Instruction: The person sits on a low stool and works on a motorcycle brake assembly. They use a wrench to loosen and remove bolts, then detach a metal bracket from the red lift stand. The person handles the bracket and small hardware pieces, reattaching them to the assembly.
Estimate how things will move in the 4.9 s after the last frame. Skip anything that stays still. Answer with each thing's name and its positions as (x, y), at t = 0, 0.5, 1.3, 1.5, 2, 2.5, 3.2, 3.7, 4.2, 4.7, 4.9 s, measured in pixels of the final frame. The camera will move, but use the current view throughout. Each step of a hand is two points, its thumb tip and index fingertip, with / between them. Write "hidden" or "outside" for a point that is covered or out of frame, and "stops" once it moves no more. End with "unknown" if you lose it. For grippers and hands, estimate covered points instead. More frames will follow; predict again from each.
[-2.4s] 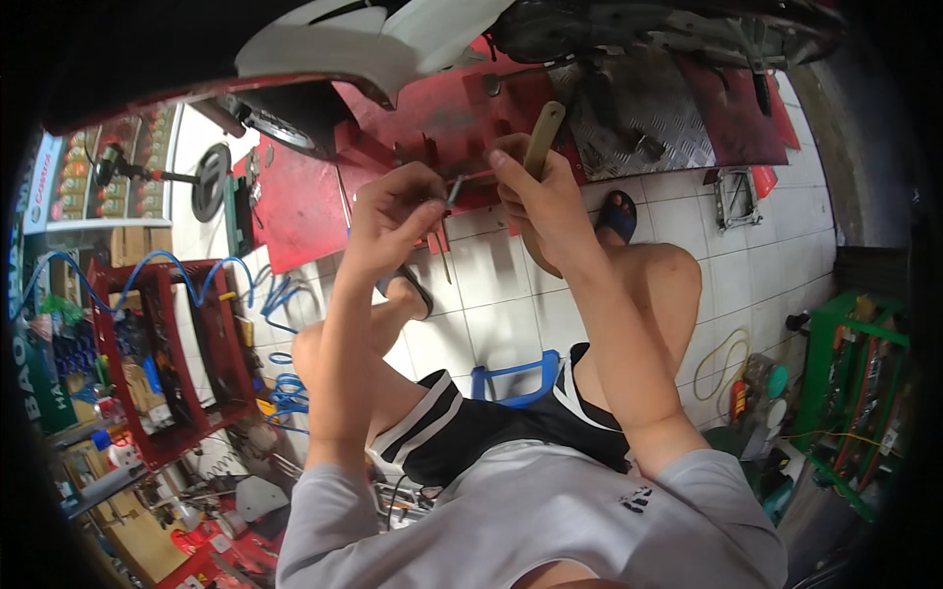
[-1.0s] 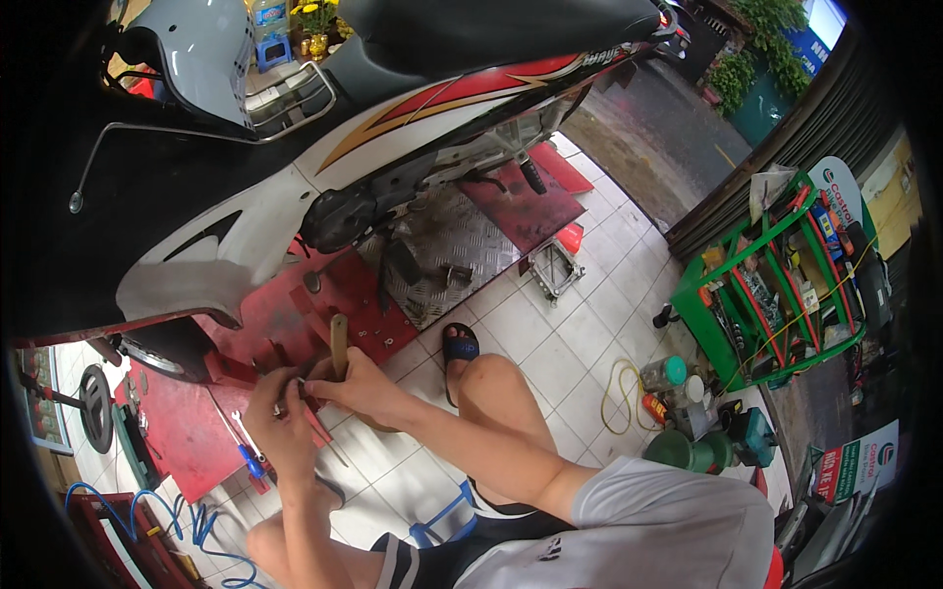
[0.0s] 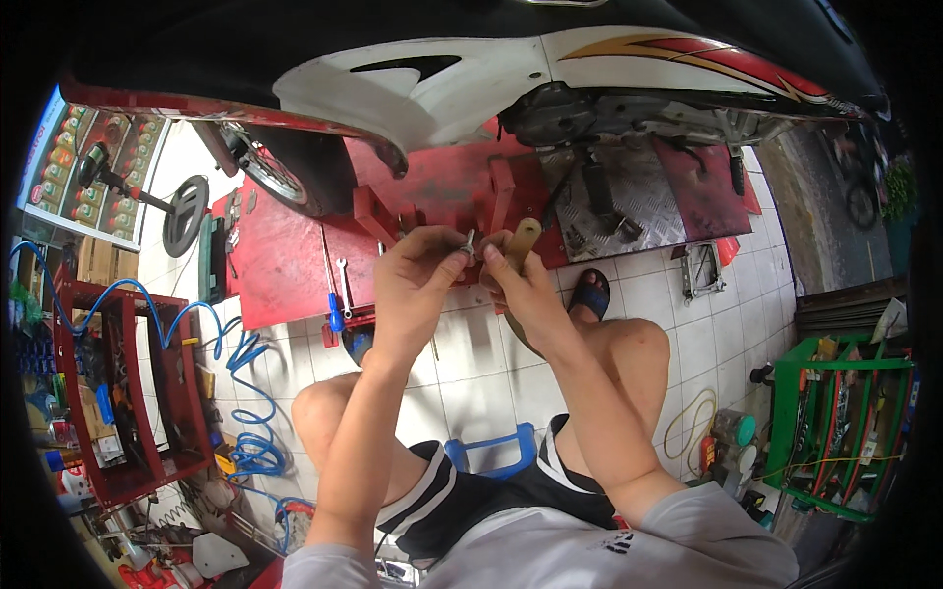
curved brass-colored flat metal bracket: (514, 265) (496, 273) (477, 303) (477, 294) (471, 292) (477, 300) (485, 296) (490, 274) (490, 243) stops
silver bolt: (470, 241) (488, 276) (501, 261) (494, 254) (470, 220) (474, 220) hidden hidden hidden hidden hidden
left hand: (464, 261)/(464, 241) (485, 284)/(483, 262) (496, 275)/(483, 257) (488, 263)/(472, 260) (468, 227)/(457, 224) (473, 224)/(462, 221) (485, 224)/(481, 215) (500, 234)/(492, 226) (509, 257)/(485, 217) (495, 263)/(484, 216) (489, 261)/(481, 216)
right hand: (485, 250)/(481, 255) (474, 270)/(466, 270) (454, 292)/(461, 281) (459, 290)/(466, 272) (482, 289)/(489, 256) (495, 262)/(519, 218) (495, 260)/(509, 212) (490, 312)/(488, 297) (543, 259)/(542, 254) (540, 254)/(539, 244) (535, 248)/(535, 239)

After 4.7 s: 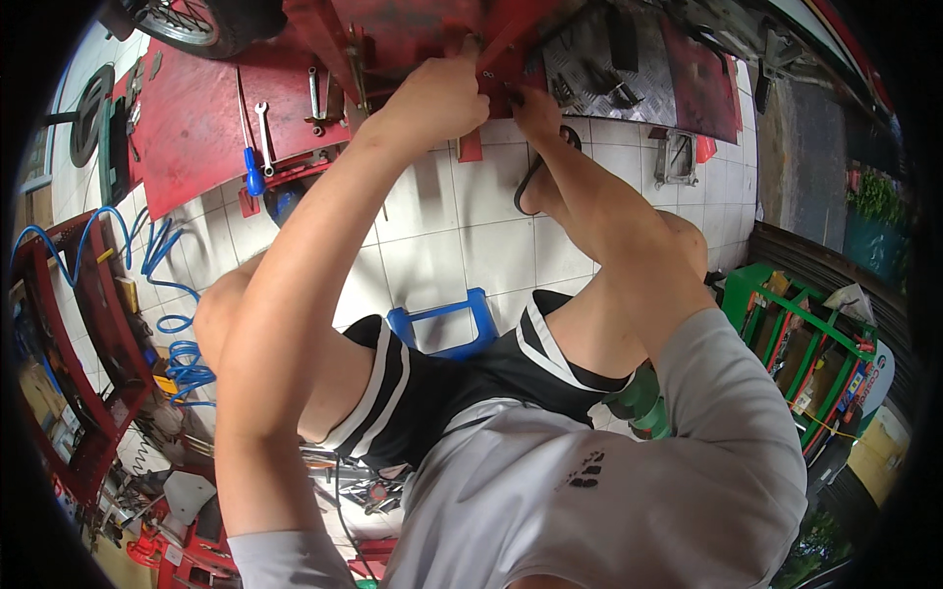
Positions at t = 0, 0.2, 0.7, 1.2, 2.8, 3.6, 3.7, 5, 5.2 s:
curved brass-colored flat metal bracket: (470, 71) (470, 70) (468, 78) (471, 101) (478, 95) (481, 98) stops
left hand: (480, 99)/(469, 41) (471, 95)/(464, 39) (478, 99)/(468, 39) (485, 79)/(485, 52) (474, 52)/(475, 51) (472, 51)/(475, 53) (471, 51)/(475, 53) (475, 50)/(472, 54) (482, 50)/(478, 54)
right hand: (513, 100)/(514, 88) (510, 92)/(511, 82) (487, 72)/(487, 67) (495, 72)/(502, 62) (485, 41)/(482, 37) (514, 8)/(499, 48) (514, 7)/(498, 46) (483, 34)/(471, 39) (491, 32)/(480, 34)

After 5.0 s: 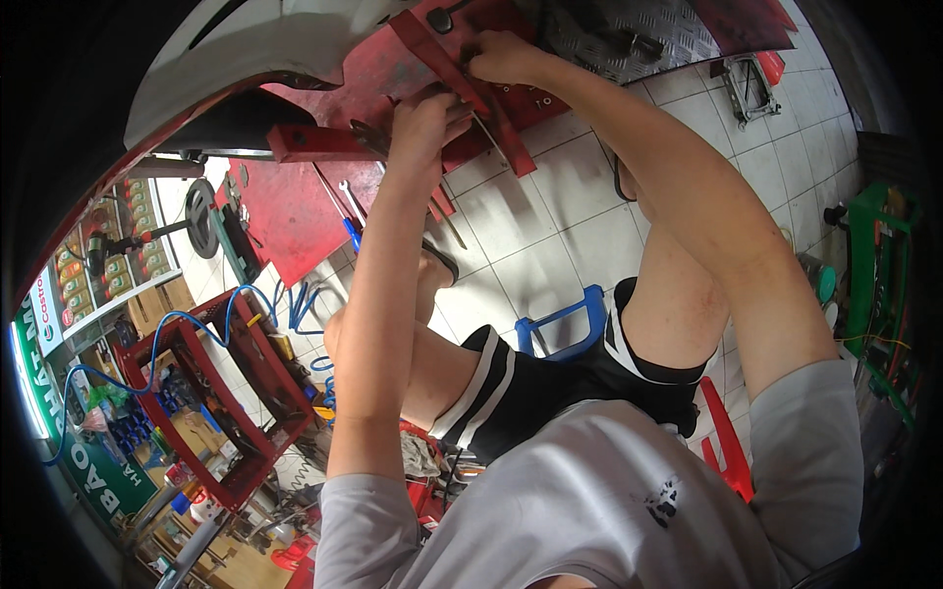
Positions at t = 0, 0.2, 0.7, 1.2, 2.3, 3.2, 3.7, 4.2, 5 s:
curved brass-colored flat metal bracket: (485, 131) (486, 130) (485, 131) (483, 134) hidden (454, 288) stops
left hand: (453, 92)/(461, 91) (457, 89)/(466, 89) (455, 86)/(467, 87) (460, 91)/(471, 88) (446, 313)/(441, 269) (463, 338)/(457, 289) stops
right hand: (467, 66)/(467, 72) (473, 60)/(471, 63) (467, 66)/(466, 61) (466, 70)/(469, 70) (523, 227)/(534, 207) (521, 222)/(532, 202) (520, 218)/(529, 197) stops

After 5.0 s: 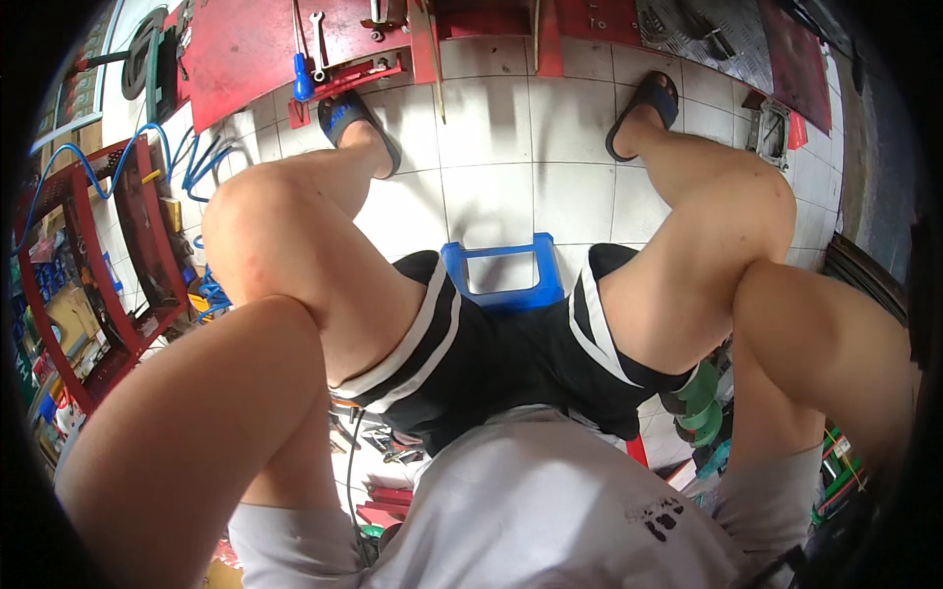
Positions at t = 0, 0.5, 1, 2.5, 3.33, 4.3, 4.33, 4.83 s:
curved brass-colored flat metal bracket: (536, 35) (536, 35) (536, 35) (537, 2) outside (535, 14) (536, 17) (598, 32)
left hand: (529, 177)/(524, 106) (538, 153)/(537, 83) (538, 193)/(543, 123) (522, 74)/(510, 52) (412, 47)/(385, 54) (532, 51)/(520, 45) (533, 58)/(521, 54) (497, 43)/(490, 68)
right hand: (542, 104)/(553, 89) (544, 99)/(554, 84) (540, 103)/(548, 86) outside (605, 18)/(590, 13) (646, 9)/outside (646, 13)/outside (583, 81)/(551, 55)

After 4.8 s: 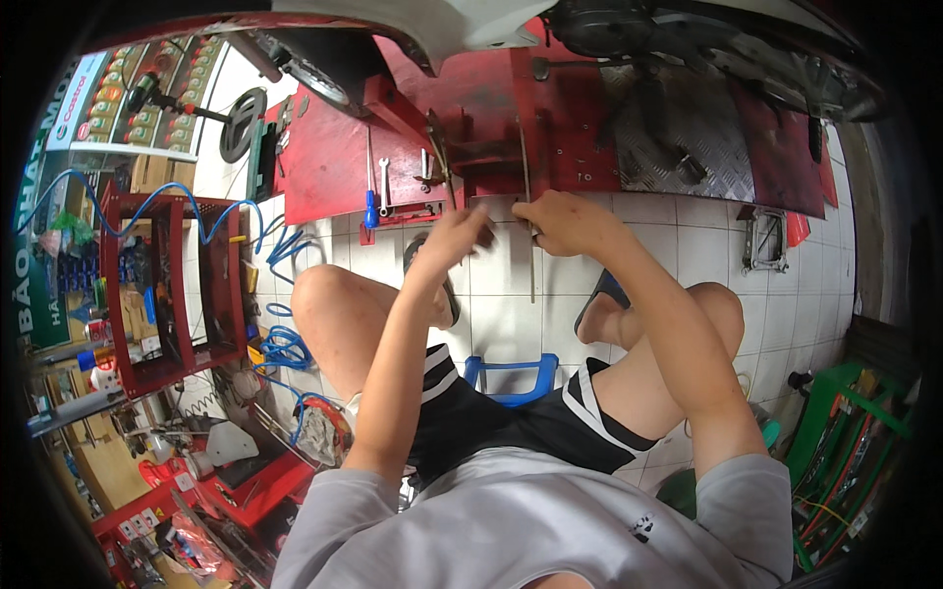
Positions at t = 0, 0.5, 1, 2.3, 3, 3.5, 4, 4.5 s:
curved brass-colored flat metal bracket: (529, 211) (519, 215) (515, 203) (508, 162) stops
curved brass-colored flat metal bracket: (448, 180) (433, 207) (397, 236) (429, 192) (423, 207) (435, 216) stops
left hand: (484, 215)/(483, 232) (451, 237)/(444, 234) (375, 230)/(413, 229) (435, 209)/(445, 235) (397, 152)/(403, 159) (424, 141)/(422, 147) (412, 122)/(419, 122) (413, 118)/(421, 118)
right hand: (541, 239)/(519, 222) (534, 234)/(525, 226) (502, 214)/(517, 205) (450, 165)/(436, 167) (414, 164)/(424, 170) (418, 182)/(430, 154) stops

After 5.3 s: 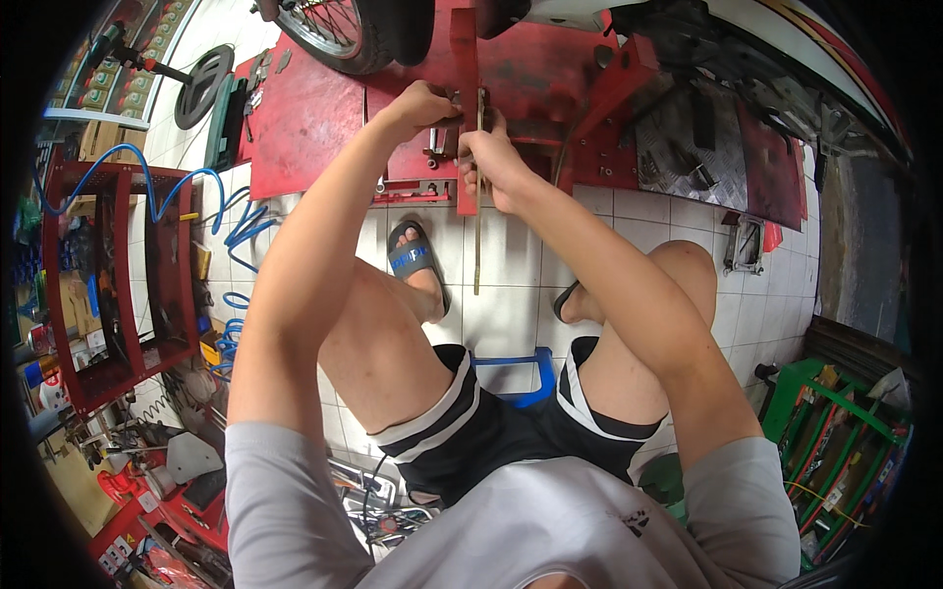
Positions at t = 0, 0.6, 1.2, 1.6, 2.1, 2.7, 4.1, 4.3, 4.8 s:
right hand: (463, 149)/(480, 114) (459, 149)/(478, 115) (462, 122)/(472, 123) (475, 110)/(458, 141) (490, 97)/(460, 141) (497, 91)/(456, 136) (498, 92)/(452, 133) (495, 96)/(456, 146) (502, 100)/(470, 134)

